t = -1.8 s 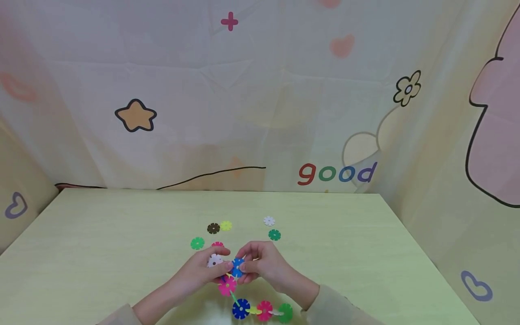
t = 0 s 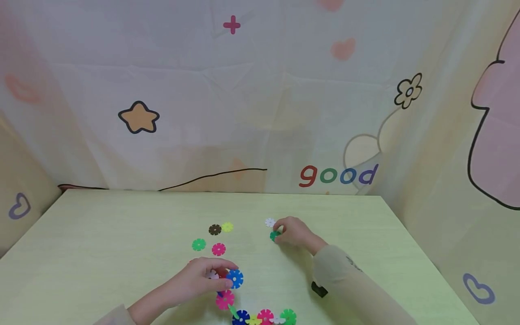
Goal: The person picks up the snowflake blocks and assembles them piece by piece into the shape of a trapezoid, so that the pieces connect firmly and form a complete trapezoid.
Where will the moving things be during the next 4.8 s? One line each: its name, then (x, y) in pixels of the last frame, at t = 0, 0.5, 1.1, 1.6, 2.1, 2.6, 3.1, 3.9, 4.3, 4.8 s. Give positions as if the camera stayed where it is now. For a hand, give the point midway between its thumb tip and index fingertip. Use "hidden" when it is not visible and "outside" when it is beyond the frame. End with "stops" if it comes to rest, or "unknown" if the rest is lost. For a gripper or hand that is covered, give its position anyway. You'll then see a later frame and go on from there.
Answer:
dark green snowflake block: (275, 236) (278, 240) (267, 255) (255, 267) (250, 269) (248, 269) (244, 269) (241, 270) (238, 273) (235, 274)
left hand: (242, 268) (242, 267) (241, 262) (240, 260) (239, 260) (239, 260) (238, 258) (239, 259) (241, 253) (242, 260)
right hand: (276, 231) (281, 234) (271, 245) (260, 256) (257, 259) (254, 260) (250, 261) (248, 262) (247, 264) (245, 267)

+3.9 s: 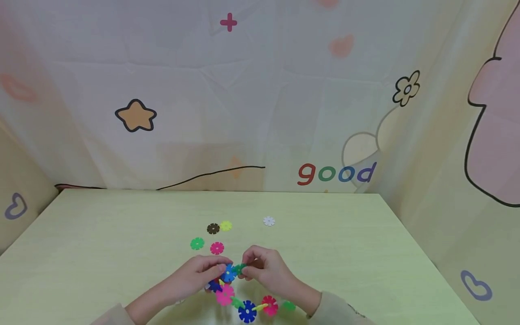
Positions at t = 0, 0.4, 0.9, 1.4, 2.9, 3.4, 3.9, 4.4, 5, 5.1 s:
multicolored chain of snowflake blocks: (225, 295) (221, 300) (217, 304) (215, 309) (170, 312) (176, 309) (192, 303) (200, 303) stops
dark green snowflake block: (239, 269) (236, 272) (233, 274) (232, 277) (197, 281) (201, 279) (216, 272) (223, 276) (223, 270) (224, 271)
yellow snowflake block: hidden hidden hidden hidden (223, 281) (233, 279) (240, 265) (238, 269) (236, 264) (236, 263)
left hand: (237, 258) (239, 252) (240, 259) (240, 272) (202, 277) (205, 275) (218, 266) (226, 268) stops
right hand: (246, 261) (245, 263) (243, 266) (242, 269) (230, 273) (240, 268) (245, 255) (243, 259) (241, 253) (241, 252)

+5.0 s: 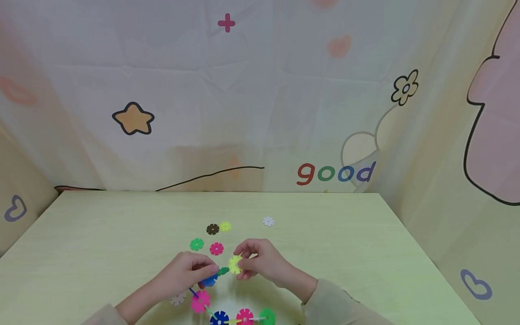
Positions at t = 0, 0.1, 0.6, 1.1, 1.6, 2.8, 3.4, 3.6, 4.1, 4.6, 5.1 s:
multicolored chain of snowflake blocks: (201, 302) (201, 302) (200, 302) (202, 302) (201, 301) (201, 300) (195, 308) (191, 308) (188, 307) stops
dark green snowflake block: (223, 271) (223, 272) (222, 274) (224, 273) (223, 270) (223, 272) (217, 280) (212, 279) stops
yellow snowflake block: (236, 265) (235, 264) (235, 266) (235, 269) (233, 267) (232, 268) (227, 276) (223, 276) stops
right hand: (240, 254) (240, 253) (240, 256) (240, 257) (239, 255) (238, 256) (238, 260) (249, 244) (271, 217) (268, 219) (272, 226)

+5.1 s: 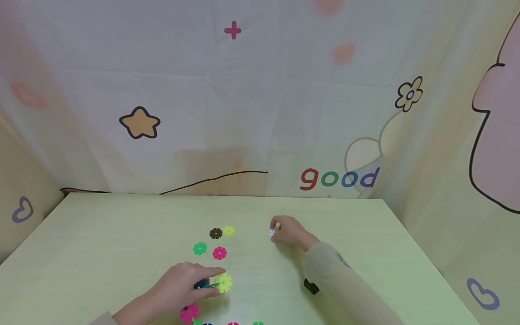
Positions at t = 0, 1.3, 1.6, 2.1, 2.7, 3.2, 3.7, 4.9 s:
multicolored chain of snowflake blocks: (189, 313) (190, 314) (190, 314) (190, 316) (187, 317) (183, 319) (181, 322) (167, 321)
dark green snowflake block: (213, 285) (213, 285) (214, 285) (213, 287) (212, 287) (208, 290) (203, 297) (187, 293)
yellow snowflake block: (223, 283) (223, 281) (224, 282) (225, 284) (223, 286) (220, 288) (213, 295) (199, 288)
white snowflake block: (272, 233) (253, 269) (248, 275) (240, 281) (235, 283) (230, 284) (225, 291) (212, 282)
left hand: (229, 276) (229, 275) (230, 277) (229, 279) (229, 280) (226, 282) (232, 290) (219, 281)
right hand: (275, 230) (258, 259) (251, 265) (245, 272) (243, 275) (237, 277) (233, 283) (223, 247)

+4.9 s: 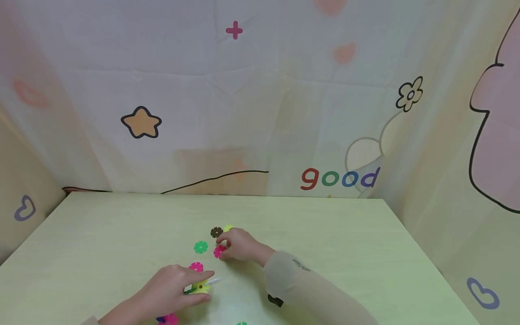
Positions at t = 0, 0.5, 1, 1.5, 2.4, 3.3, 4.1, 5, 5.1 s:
multicolored chain of snowflake blocks: (169, 320) (169, 319) (171, 318) (173, 318) (176, 320) (204, 296) (205, 293) (190, 287) (190, 286)
dark green snowflake block: (188, 292) (188, 291) (189, 289) (191, 288) (198, 291) (199, 299) hidden hidden hidden
yellow snowflake block: (201, 287) (200, 286) (201, 282) (202, 283) (208, 287) (209, 294) (207, 292) (193, 286) (192, 285)
white snowflake block: (214, 281) (213, 280) (214, 277) (214, 277) (220, 283) (223, 290) (220, 288) (206, 281) (205, 280)
pink snowflake block: (219, 252) (224, 255) (234, 265) (237, 266) (234, 277) (233, 287) (231, 284) (217, 278) (216, 278)
left hand: (220, 279) (219, 277) (218, 276) (216, 278) (222, 282) (226, 289) (234, 283) (219, 275) (219, 275)
right hand: (224, 246) (230, 251) (241, 257) (245, 258) (240, 267) (241, 277) (238, 273) (238, 230) (237, 227)

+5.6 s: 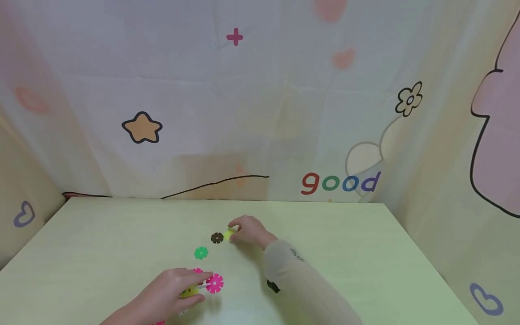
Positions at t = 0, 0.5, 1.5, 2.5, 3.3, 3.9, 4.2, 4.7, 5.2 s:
multicolored chain of snowflake blocks: (188, 292) (189, 293) (193, 294) (194, 296) (196, 300) (201, 301) (200, 299) (202, 297) (176, 297)
yellow snowflake block: (190, 292) (191, 292) (194, 294) (194, 295) (197, 299) (201, 301) (199, 299) (197, 300) (172, 299)
white snowflake block: (203, 286) (203, 286) (206, 288) (207, 290) (207, 293) (213, 296) (210, 294) hidden hidden
pink snowflake block: (214, 283) (215, 283) (217, 285) (219, 286) (219, 290) (223, 293) (221, 292) (215, 297) (189, 296)
yellow snowflake block: (229, 236) (231, 240) (241, 279) (235, 283) (233, 286) (237, 289) (235, 288) (228, 292) (202, 291)
left hand: (218, 281) (218, 281) (220, 282) (221, 283) (222, 289) (225, 291) (225, 289) (229, 292) (205, 291)
right hand: (235, 229) (237, 237) (248, 270) (243, 275) (242, 281) (245, 284) (242, 283) (237, 285) (228, 278)

